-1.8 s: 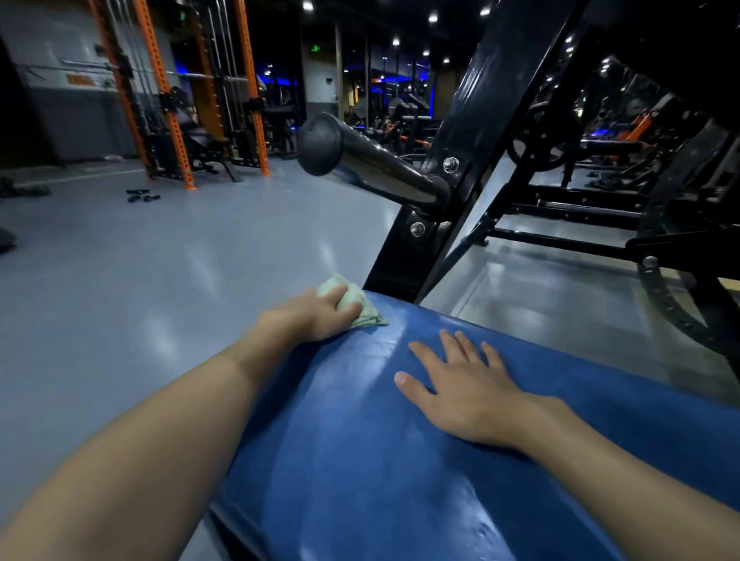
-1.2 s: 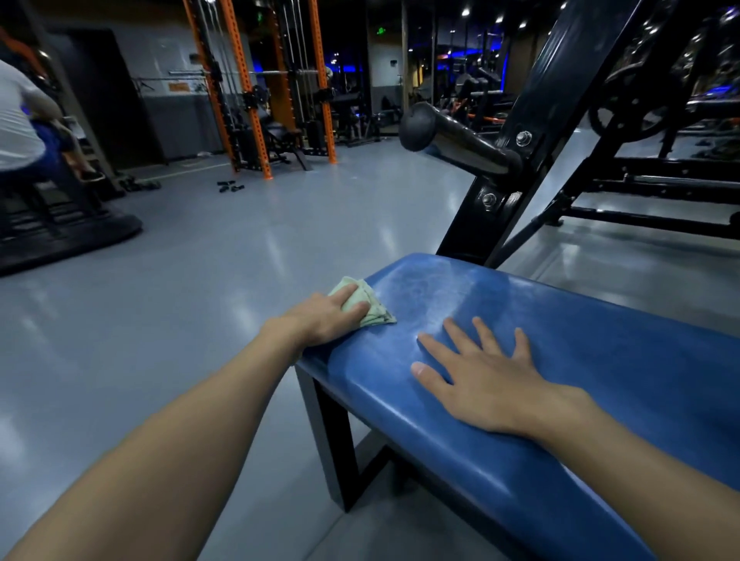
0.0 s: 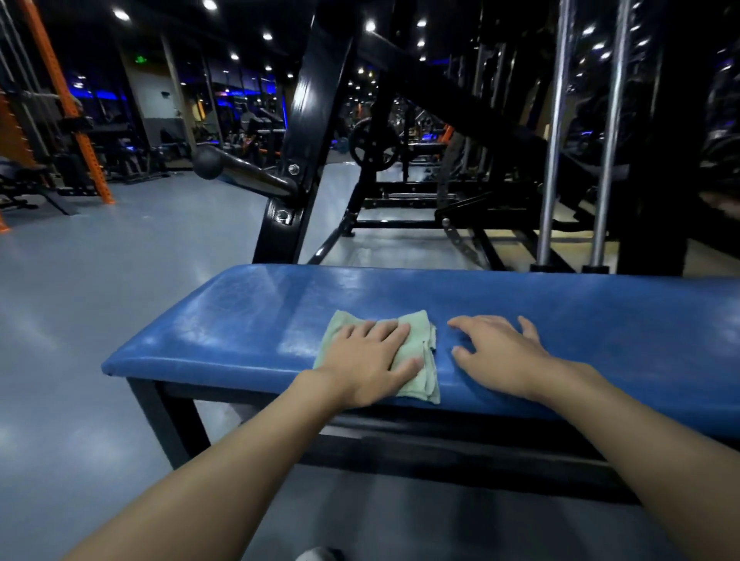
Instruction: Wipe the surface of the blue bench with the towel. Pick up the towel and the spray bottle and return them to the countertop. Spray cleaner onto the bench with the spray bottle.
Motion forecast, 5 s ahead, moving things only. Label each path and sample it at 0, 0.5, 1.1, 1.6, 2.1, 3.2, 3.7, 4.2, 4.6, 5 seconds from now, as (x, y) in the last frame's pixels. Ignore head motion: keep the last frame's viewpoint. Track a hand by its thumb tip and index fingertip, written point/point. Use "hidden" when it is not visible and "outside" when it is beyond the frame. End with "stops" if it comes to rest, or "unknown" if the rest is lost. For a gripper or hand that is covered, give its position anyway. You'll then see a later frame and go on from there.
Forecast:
light green towel: (382, 353) (585, 282) outside hidden hidden hidden hidden hidden outside outside
left hand: (417, 354)/(407, 320) (596, 257)/(590, 275) outside unknown
right hand: (454, 340)/(447, 314) (612, 274)/(607, 264) outside unknown

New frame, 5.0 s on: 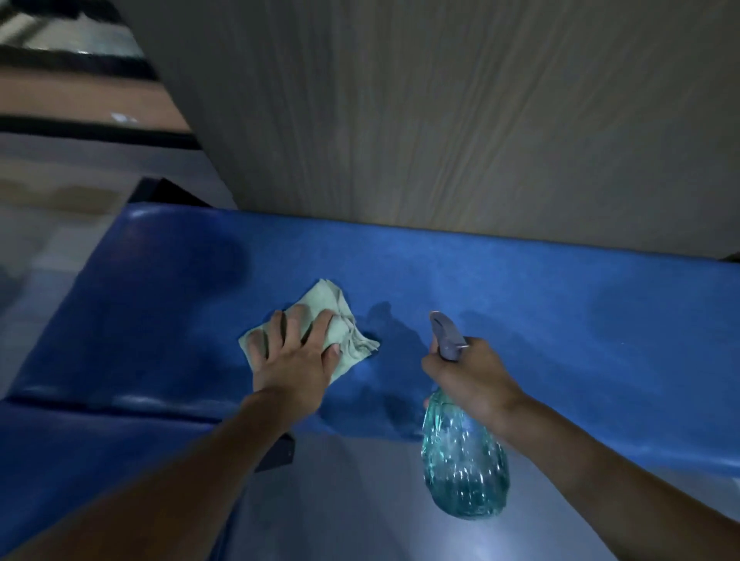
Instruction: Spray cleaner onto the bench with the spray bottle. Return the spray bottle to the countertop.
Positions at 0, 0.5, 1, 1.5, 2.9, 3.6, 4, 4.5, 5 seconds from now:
light green towel: (312, 333) (164, 364) (87, 437) outside hidden hidden hidden hidden hidden
teal spray bottle: (461, 428) (241, 408) (98, 420) outside hidden hidden hidden hidden hidden
left hand: (332, 345)/(326, 314) (189, 383)/(179, 357) (96, 459)/(86, 430) outside unknown
right hand: (431, 364)/(442, 367) (248, 345)/(253, 334) (117, 355)/(138, 350) outside unknown

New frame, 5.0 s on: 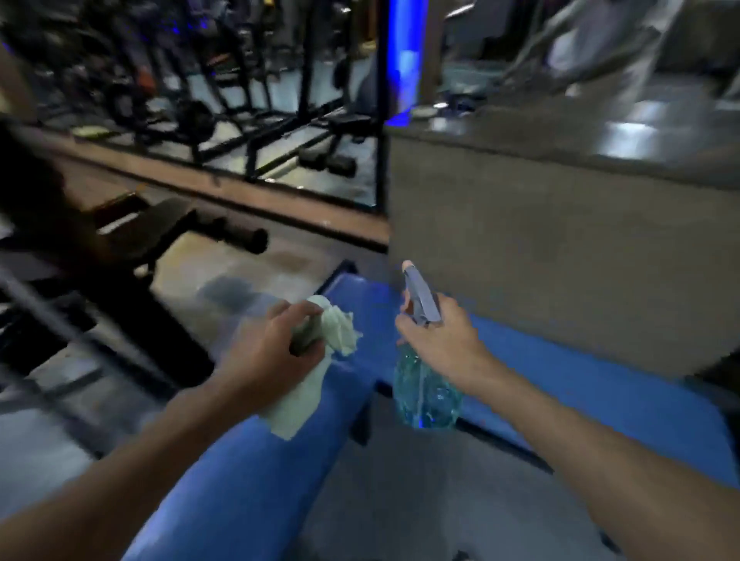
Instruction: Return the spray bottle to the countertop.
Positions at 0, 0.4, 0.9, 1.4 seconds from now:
light green towel: (309, 362) (620, 155) outside outside
teal spray bottle: (424, 359) outside outside outside
left hand: (326, 339)/(324, 309) (650, 134)/(652, 117) outside outside
right hand: (399, 315)/(405, 315) outside outside outside

